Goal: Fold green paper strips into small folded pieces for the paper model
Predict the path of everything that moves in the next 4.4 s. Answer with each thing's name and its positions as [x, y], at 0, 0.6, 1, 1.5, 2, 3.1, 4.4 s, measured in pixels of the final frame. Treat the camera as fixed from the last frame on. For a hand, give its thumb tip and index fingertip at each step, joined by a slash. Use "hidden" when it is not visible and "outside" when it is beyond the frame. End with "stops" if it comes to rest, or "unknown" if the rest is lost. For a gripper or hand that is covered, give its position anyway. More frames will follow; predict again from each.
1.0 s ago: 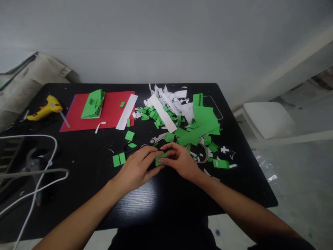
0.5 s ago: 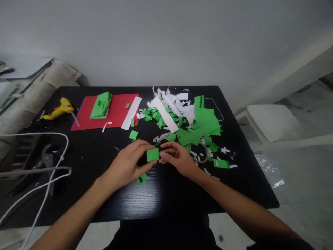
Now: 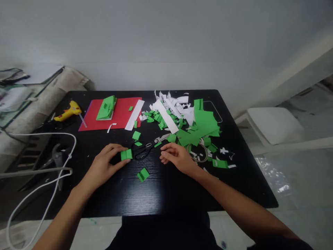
small folded green paper piece: [126, 155] [125, 157] [148, 162] [160, 159] stops
left hand: [130, 160]/[128, 151] [128, 161]/[125, 154] [150, 166]/[149, 155] [160, 163]/[162, 154] [161, 163]/[163, 153] [155, 157]/[155, 158] [157, 159]/[157, 160]
right hand: [161, 153]/[162, 150] [160, 155]/[161, 152] [156, 163]/[152, 162] [158, 159]/[153, 160] [159, 158]/[155, 160] [159, 160]/[156, 152] [154, 164]/[159, 166]

